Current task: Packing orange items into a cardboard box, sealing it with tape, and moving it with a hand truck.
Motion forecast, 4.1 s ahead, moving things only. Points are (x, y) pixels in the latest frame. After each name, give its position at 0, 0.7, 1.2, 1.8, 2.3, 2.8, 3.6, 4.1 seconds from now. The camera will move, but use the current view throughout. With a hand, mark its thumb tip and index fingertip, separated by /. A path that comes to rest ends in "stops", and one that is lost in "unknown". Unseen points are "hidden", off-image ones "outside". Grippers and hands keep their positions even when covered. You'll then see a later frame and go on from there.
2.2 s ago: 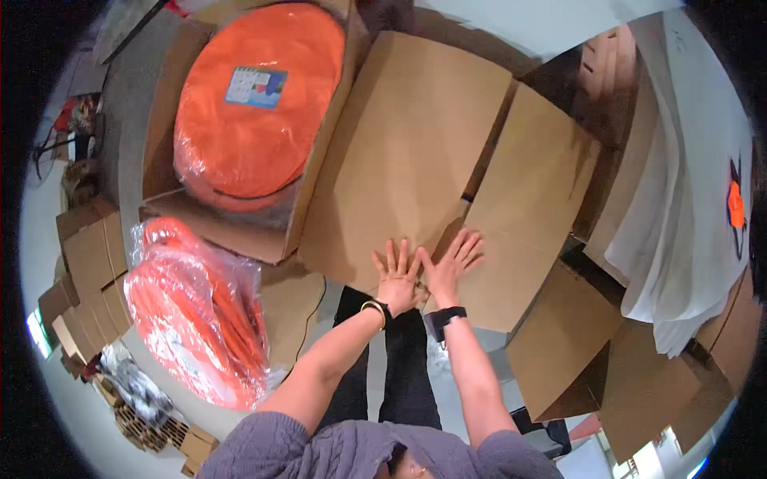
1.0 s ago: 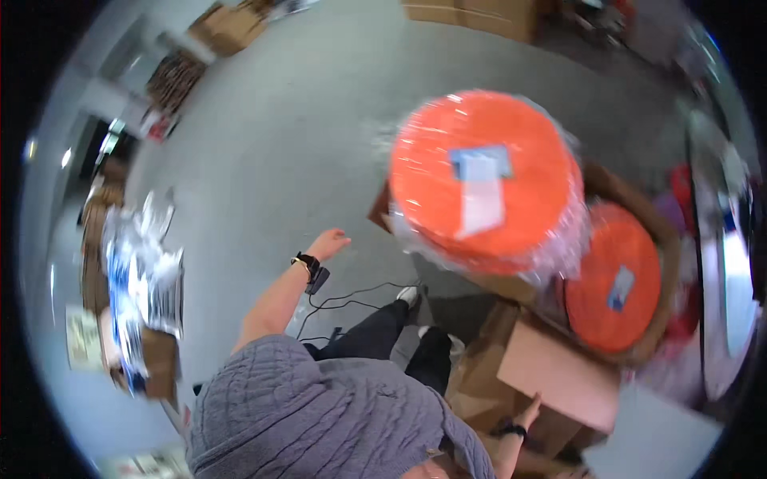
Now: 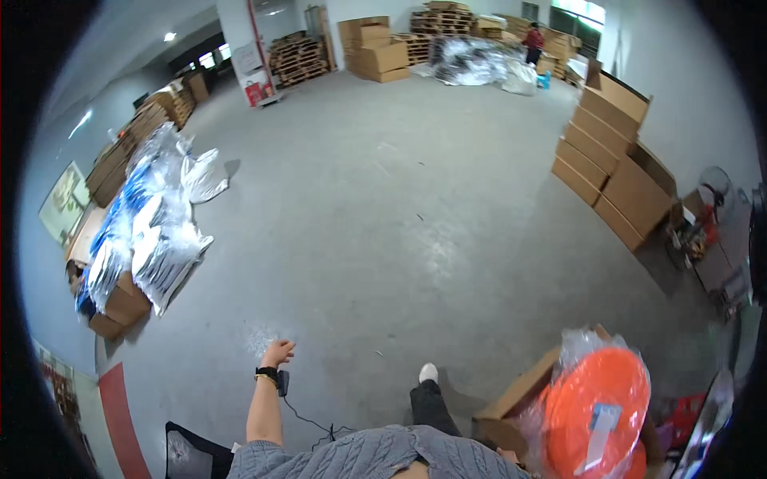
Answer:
left hand: (291, 345)/(291, 347) (256, 285)/(258, 288) (242, 199)/(243, 203) (257, 250)/(264, 250) (226, 185)/(227, 186) (222, 155)/(223, 158) (222, 113)/(223, 116) (218, 104)/(218, 107)
right hand: (507, 445)/(505, 454) (381, 187)/(382, 194) (413, 244)/(417, 249) (355, 119)/(355, 121) (329, 152)/(332, 153) (295, 117)/(297, 117) (264, 105)/(266, 106) (244, 94)/(245, 96)

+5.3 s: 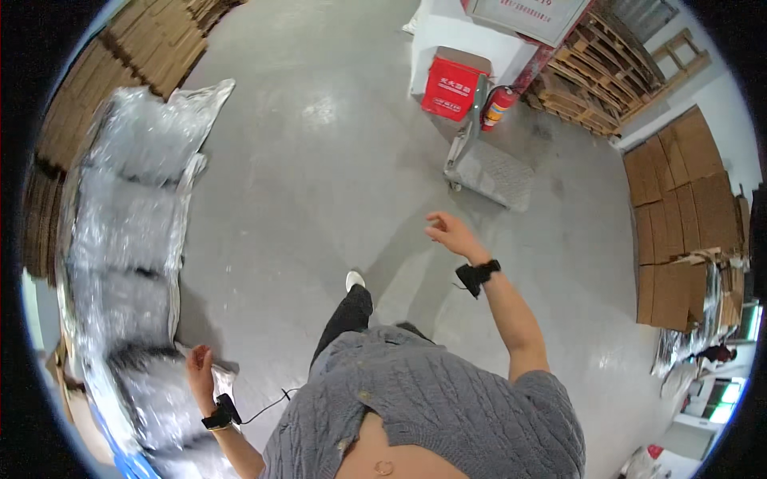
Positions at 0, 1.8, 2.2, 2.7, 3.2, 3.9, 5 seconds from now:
grey metal platform hand truck: (485, 169) (381, 121) (349, 85) (338, 65) (329, 39) (341, 11) outside
left hand: (213, 354)/(208, 347) (226, 9)/(226, 10) (195, 22)/(193, 23) outside outside outside outside
right hand: (427, 232)/(429, 220) (365, 50)/(363, 55) (335, 22)/(331, 25) (320, 14)/(318, 15) outside outside outside

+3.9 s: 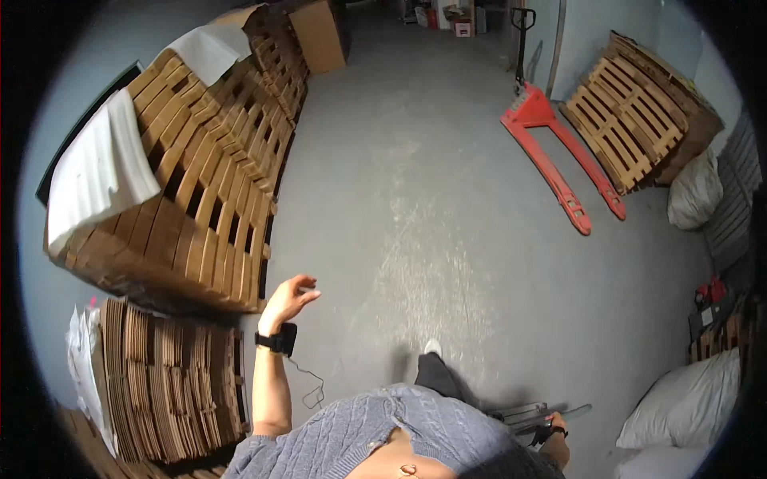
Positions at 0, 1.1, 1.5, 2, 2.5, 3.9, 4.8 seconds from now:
grey metal platform hand truck: (527, 420) (469, 186) (442, 129) (420, 94) (400, 69) (360, 38) (327, 49)
left hand: (313, 297)/(307, 284) (337, 85)/(331, 80) (322, 83)/(315, 83) (329, 51)/(326, 51) (319, 49)/(319, 50) (307, 45)/(306, 49) (312, 63)/(311, 63)
right hand: (552, 408)/(547, 413) (502, 184)/(502, 188) (473, 126)/(474, 129) (441, 92)/(442, 93) (416, 69)/(417, 69) (349, 49)/(351, 50) (317, 66)/(317, 67)

